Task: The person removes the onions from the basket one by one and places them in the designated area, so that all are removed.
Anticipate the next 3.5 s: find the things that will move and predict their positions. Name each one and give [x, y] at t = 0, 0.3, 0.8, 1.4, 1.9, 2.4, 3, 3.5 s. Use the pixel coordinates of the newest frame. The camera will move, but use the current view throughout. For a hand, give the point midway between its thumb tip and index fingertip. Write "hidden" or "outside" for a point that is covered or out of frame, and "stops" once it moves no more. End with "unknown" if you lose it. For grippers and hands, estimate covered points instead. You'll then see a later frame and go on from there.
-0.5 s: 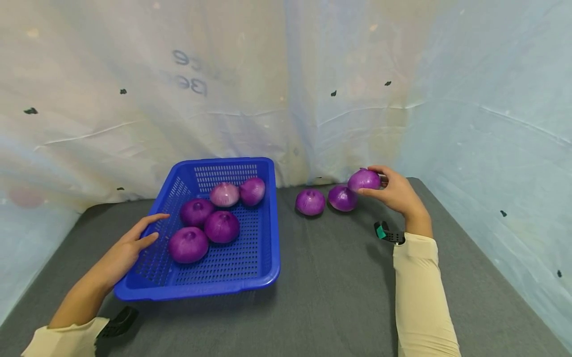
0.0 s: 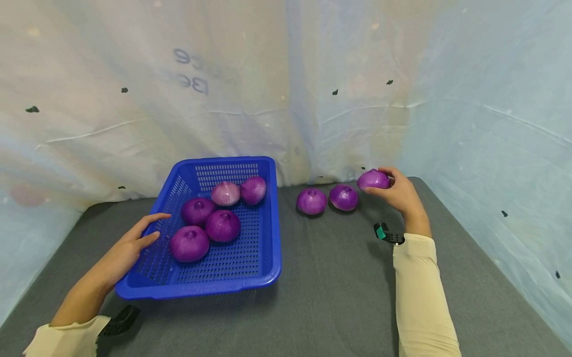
purple onion: [374, 182] [375, 186] [375, 192] stops
right hand: [369, 178] [371, 183] [373, 189] [373, 189] [374, 182] [354, 171] [321, 168] [238, 198]

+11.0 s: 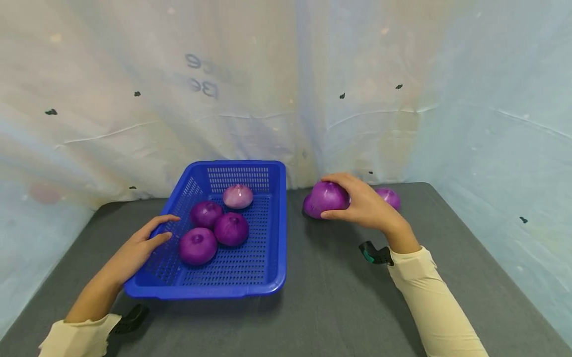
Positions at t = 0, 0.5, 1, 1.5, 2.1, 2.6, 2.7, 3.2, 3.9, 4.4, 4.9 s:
purple onion: [329, 198] [324, 207] [322, 223] [320, 230] stops
right hand: [318, 199] [315, 210] [312, 227] [312, 234] [319, 234] [320, 232] [321, 232] [323, 227] [319, 217] [272, 207] [225, 232]

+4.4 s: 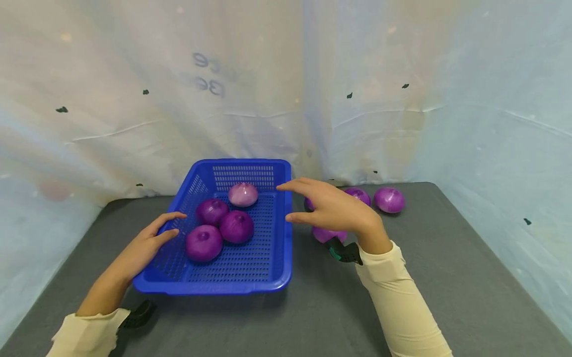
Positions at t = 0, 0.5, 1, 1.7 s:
right hand: [278, 205] [232, 229] [218, 243] unknown

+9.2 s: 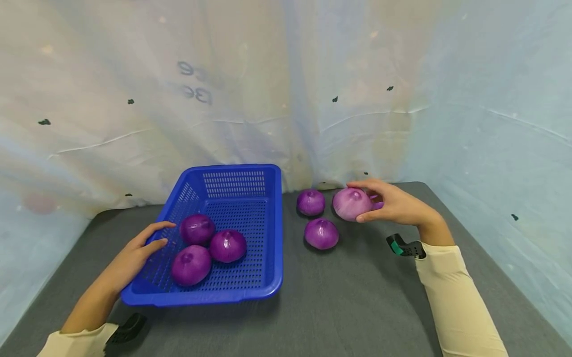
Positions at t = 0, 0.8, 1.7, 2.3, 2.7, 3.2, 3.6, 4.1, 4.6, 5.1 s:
pale pink onion: [352, 204] [353, 217] [357, 222] stops
right hand: [350, 202] [349, 215] [352, 222] [354, 222] [356, 215] [339, 210] [293, 210] [232, 232] [222, 242] [224, 244]

